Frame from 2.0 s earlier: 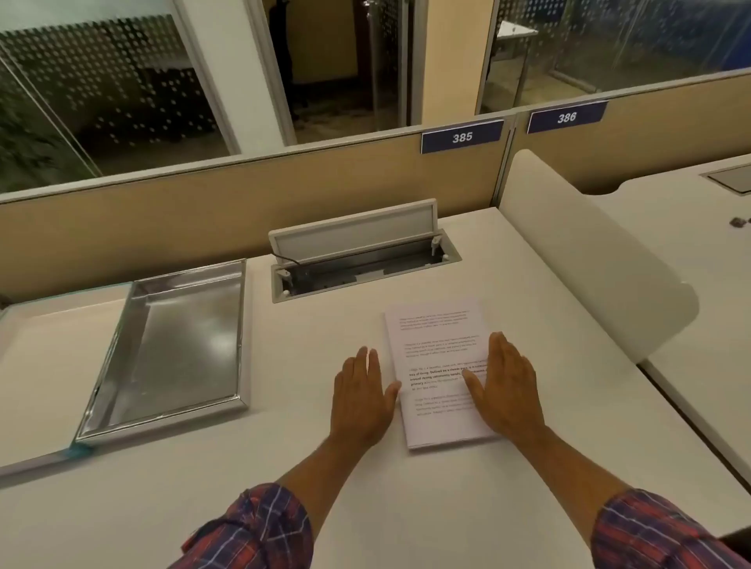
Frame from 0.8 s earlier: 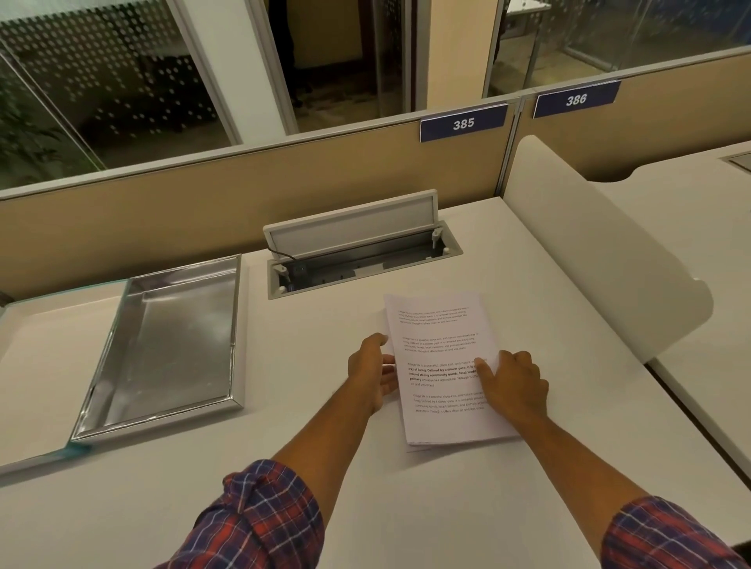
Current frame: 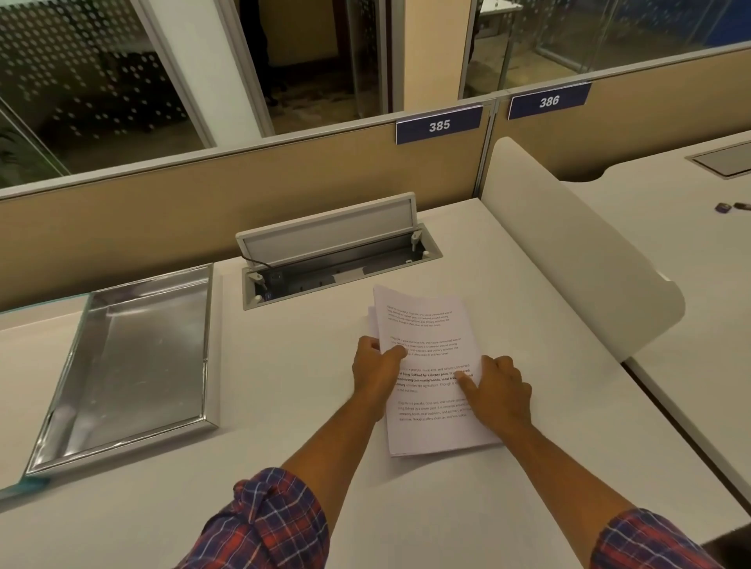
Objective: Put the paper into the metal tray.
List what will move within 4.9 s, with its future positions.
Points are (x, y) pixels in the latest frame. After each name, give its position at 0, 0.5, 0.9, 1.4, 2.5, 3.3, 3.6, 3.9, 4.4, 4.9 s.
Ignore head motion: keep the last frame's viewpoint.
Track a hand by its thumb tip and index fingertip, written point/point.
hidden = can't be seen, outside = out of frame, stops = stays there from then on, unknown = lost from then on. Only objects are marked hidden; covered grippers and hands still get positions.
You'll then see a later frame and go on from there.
stack of printed paper: (432, 370) (425, 373) (417, 354) (291, 381) (249, 421) (72, 385) (72, 360) (88, 356) (88, 364) (55, 373)
left hand: (403, 350)/(389, 346) (386, 351)/(386, 345) (365, 335)/(358, 320) (241, 390)/(230, 360) (201, 456)/(211, 426) (55, 411)/(76, 400) (60, 385)/(82, 373) (80, 382)/(95, 373) (93, 390)/(103, 377) (91, 408)/(95, 388)
right hand: (461, 373)/(484, 372) (463, 380)/(482, 353) (459, 326)/(457, 325) (369, 373)/(360, 366) (341, 421)/(342, 417) (180, 368)/(192, 366) (171, 348)/(188, 347) (179, 351)/(190, 348) (173, 365)/(196, 358) (132, 403)/(172, 359)

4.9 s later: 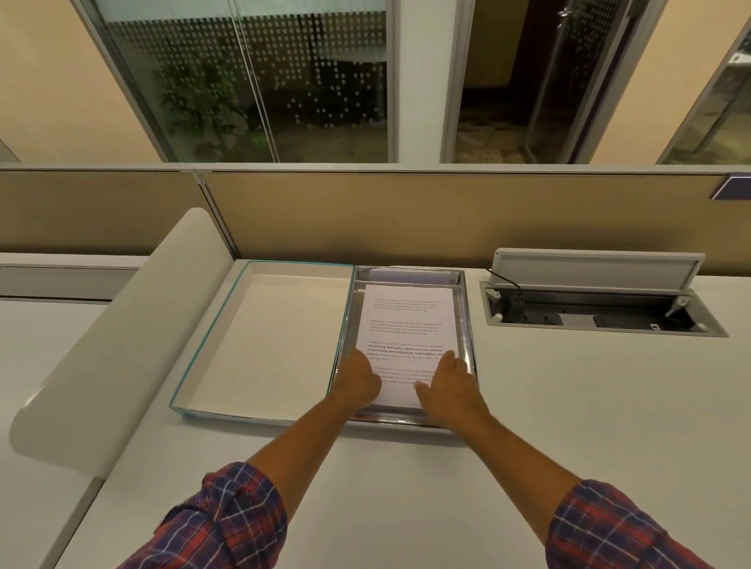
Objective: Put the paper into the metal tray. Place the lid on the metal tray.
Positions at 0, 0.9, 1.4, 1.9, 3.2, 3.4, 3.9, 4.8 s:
stack of printed paper: (407, 343) (405, 361) (405, 361) (405, 361) (405, 361) (405, 361) (405, 361) hidden
teal and white box lid: (276, 339) (277, 339) (278, 340) (273, 339) (365, 278) (373, 300) (399, 316) (404, 333)
left hand: (374, 375)/(370, 357) (255, 404)/(226, 438) (259, 414)/(236, 418) (263, 410)/(243, 410) (356, 365)/(334, 330) (383, 386)/(370, 343) (398, 418)/(415, 367) (333, 378)/(339, 390)
right hand: (414, 386)/(445, 355) (406, 439)/(421, 395) (406, 442)/(416, 395) (408, 442)/(416, 396) (409, 326)/(432, 292) (442, 300)/(447, 299) (467, 349)/(474, 353) (480, 389)/(475, 403)

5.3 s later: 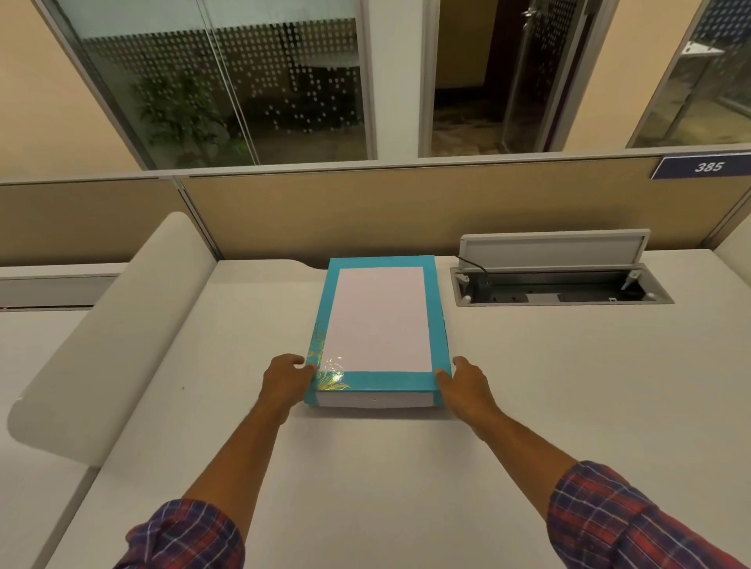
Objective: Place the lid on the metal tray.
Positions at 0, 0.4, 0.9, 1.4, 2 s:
left hand: (315, 362)/(305, 360) (355, 340)/(335, 317) (358, 342)/(339, 320) (368, 339)/(345, 309) (370, 340)/(345, 312)
right hand: (437, 367)/(445, 368) (402, 358)/(425, 329) (400, 361)/(421, 337) (396, 299)/(412, 277) (396, 304)/(413, 285)

